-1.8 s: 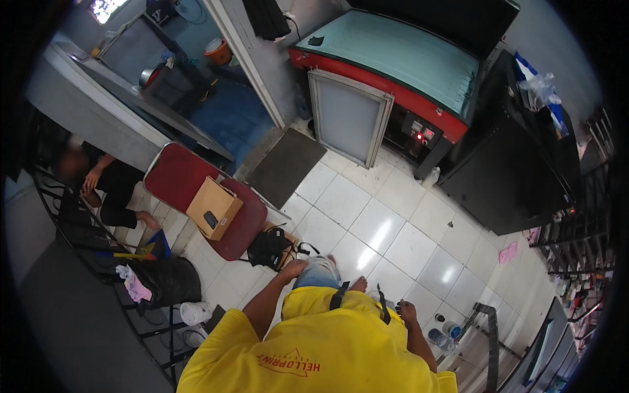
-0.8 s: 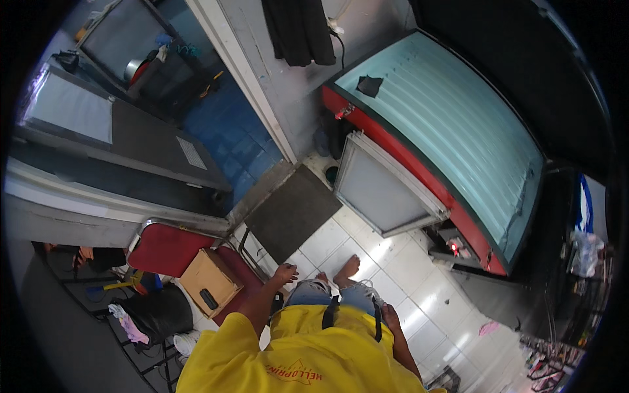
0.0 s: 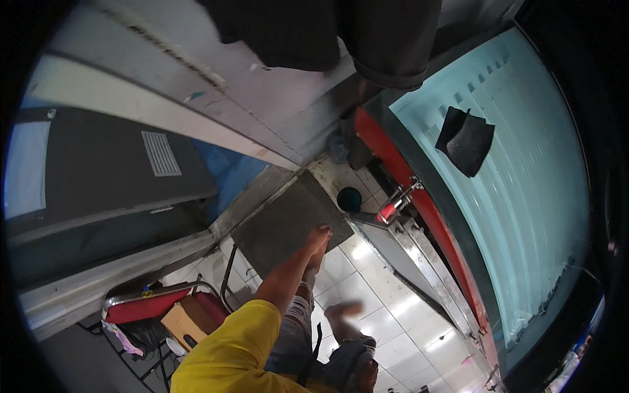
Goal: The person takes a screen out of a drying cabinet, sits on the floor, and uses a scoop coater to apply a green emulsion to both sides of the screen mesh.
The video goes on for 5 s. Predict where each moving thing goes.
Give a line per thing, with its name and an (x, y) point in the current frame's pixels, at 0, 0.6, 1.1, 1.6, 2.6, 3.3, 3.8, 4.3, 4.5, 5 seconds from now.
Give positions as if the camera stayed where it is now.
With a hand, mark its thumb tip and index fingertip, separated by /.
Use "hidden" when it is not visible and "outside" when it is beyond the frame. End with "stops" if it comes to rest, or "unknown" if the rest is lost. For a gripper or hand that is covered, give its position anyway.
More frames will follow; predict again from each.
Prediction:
dark cup of green emulsion: (349, 199) (350, 200) (324, 202) (331, 280) (398, 389) outside outside outside outside outside
mesh screen frame with red border: (403, 263) (403, 263) (403, 263) (403, 263) (403, 263) (397, 268) (397, 303) (412, 306) (421, 299) (424, 285)
left hand: (328, 227)/(330, 226) (343, 204)/(343, 206) (316, 209)/(312, 210) (309, 272)/(306, 271) (419, 309)/(437, 283) (400, 273)/(422, 263) (396, 313)/(418, 307) (419, 313)/(442, 306) (425, 308)/(449, 300) (427, 294)/(448, 286)
right hand: (364, 359)/(367, 359) (374, 351)/(377, 349) (355, 359)/(364, 354) (366, 341)/(369, 331) (385, 384)/(388, 379) (318, 391)/(316, 388) (306, 392)/(305, 390) outside outside outside

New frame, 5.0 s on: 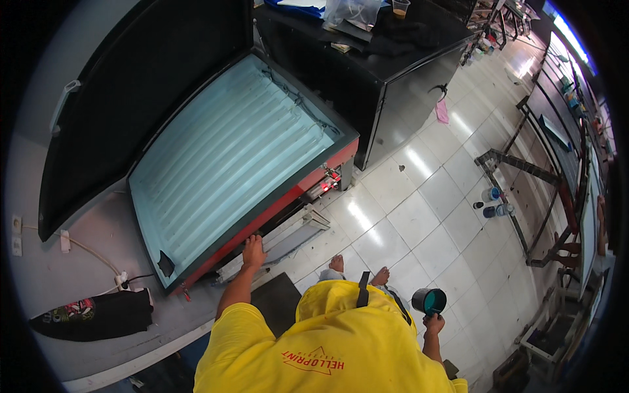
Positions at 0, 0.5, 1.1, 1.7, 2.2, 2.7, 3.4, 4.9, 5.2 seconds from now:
dark cup of green emulsion: (429, 301) (421, 296) (421, 295) (417, 298) (424, 301) (437, 297) (430, 310) (466, 286) (464, 265)
mesh screen frame with red border: (285, 241) (282, 240) (281, 240) (282, 239) (285, 251) (295, 249) (387, 234) (461, 190) (466, 185)
left hand: (265, 255)/(259, 240) (259, 251)/(253, 234) (261, 253)/(247, 248) (246, 239)/(259, 243) (256, 254)/(269, 257) (258, 250)/(270, 255) (353, 210)/(363, 217) (462, 177)/(447, 173) (462, 176)/(451, 172)
right hand: (434, 313)/(431, 313) (426, 307)/(423, 308) (425, 307)/(422, 307) (421, 311)/(418, 311) (429, 313)/(425, 314) (441, 308)/(438, 310) (433, 321)/(430, 322) (469, 297)/(467, 297) (470, 274)/(469, 274)

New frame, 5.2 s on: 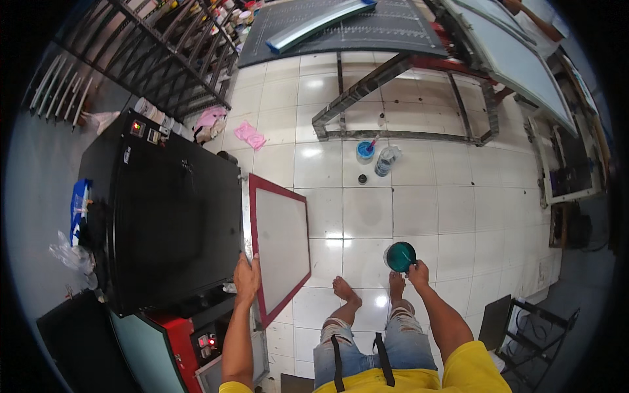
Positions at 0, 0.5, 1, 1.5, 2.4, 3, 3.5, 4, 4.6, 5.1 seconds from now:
dark cup of green emulsion: (399, 256) (379, 225) (375, 206) (370, 211) stops
mesh screen frame with red border: (278, 246) (280, 235) (264, 237) (275, 248) (280, 247) (281, 246) (283, 248) (278, 252) stops
left hand: (255, 255)/(248, 259) (245, 251)/(240, 252) (222, 247)/(205, 248) (231, 240)/(228, 246) (235, 244)/(230, 241) (234, 245)/(232, 247) (240, 240)/(236, 247) (236, 246)/(234, 255) (240, 243)/(239, 248) (245, 247)/(245, 250)
right hand: (411, 264)/(411, 263) (388, 227)/(389, 226) (385, 207)/(384, 209) (336, 265)/(333, 266) (349, 328)/(344, 327) (332, 300)/(334, 293) (336, 306)/(340, 302) (365, 303)/(360, 302) (305, 61)/(309, 57) (276, 36)/(282, 26)

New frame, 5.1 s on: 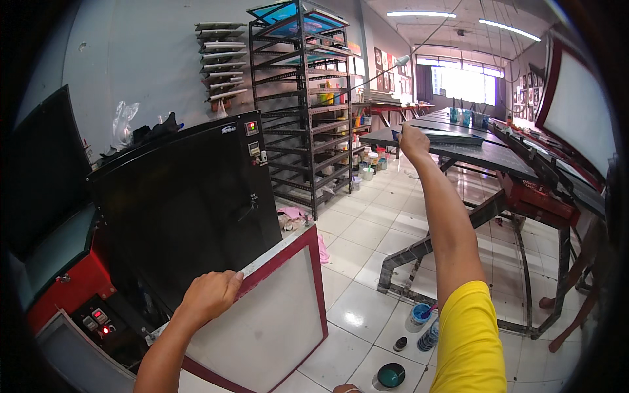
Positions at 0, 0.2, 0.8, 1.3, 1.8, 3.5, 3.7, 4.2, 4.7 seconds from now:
metal scoop coater with blue ends: (440, 139) (441, 135) (450, 142) (481, 183) (411, 301) (355, 363) stops
left hand: (238, 274)/(233, 286) (239, 274)/(232, 286) (233, 268)/(225, 282) (237, 266)/(230, 280) (234, 255)/(219, 269) (215, 256)/(197, 253) (218, 253)/(199, 252) (220, 255)/(199, 253) (226, 257)/(206, 252)
right hand: (397, 134)/(405, 130) (406, 136)/(414, 131) (446, 172)/(453, 170) (479, 262)/(490, 258) (409, 382)/(421, 376) outside outside/(396, 389) (382, 387)/(402, 367) (392, 385)/(412, 363)

